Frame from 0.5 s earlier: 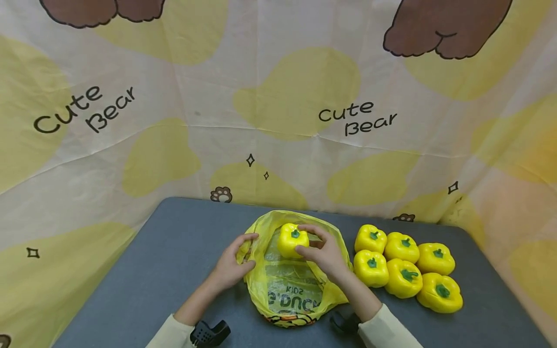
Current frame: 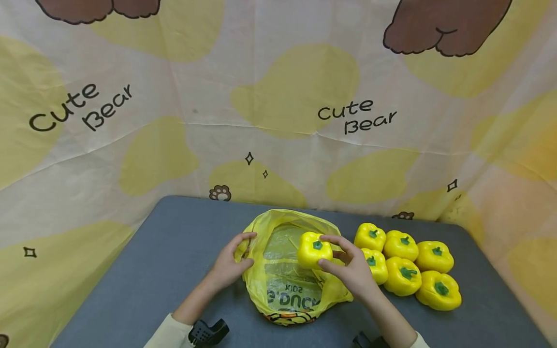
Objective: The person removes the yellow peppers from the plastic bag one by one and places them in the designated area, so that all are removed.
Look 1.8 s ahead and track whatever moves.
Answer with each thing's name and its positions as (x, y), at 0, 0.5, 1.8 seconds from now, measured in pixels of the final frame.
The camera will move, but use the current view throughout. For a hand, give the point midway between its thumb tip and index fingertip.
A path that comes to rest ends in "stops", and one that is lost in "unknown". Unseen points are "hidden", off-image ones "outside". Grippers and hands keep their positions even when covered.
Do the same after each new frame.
yellow bell pepper: (314, 250) (346, 273) (370, 300)
right hand: (316, 250) (349, 273) (374, 295)

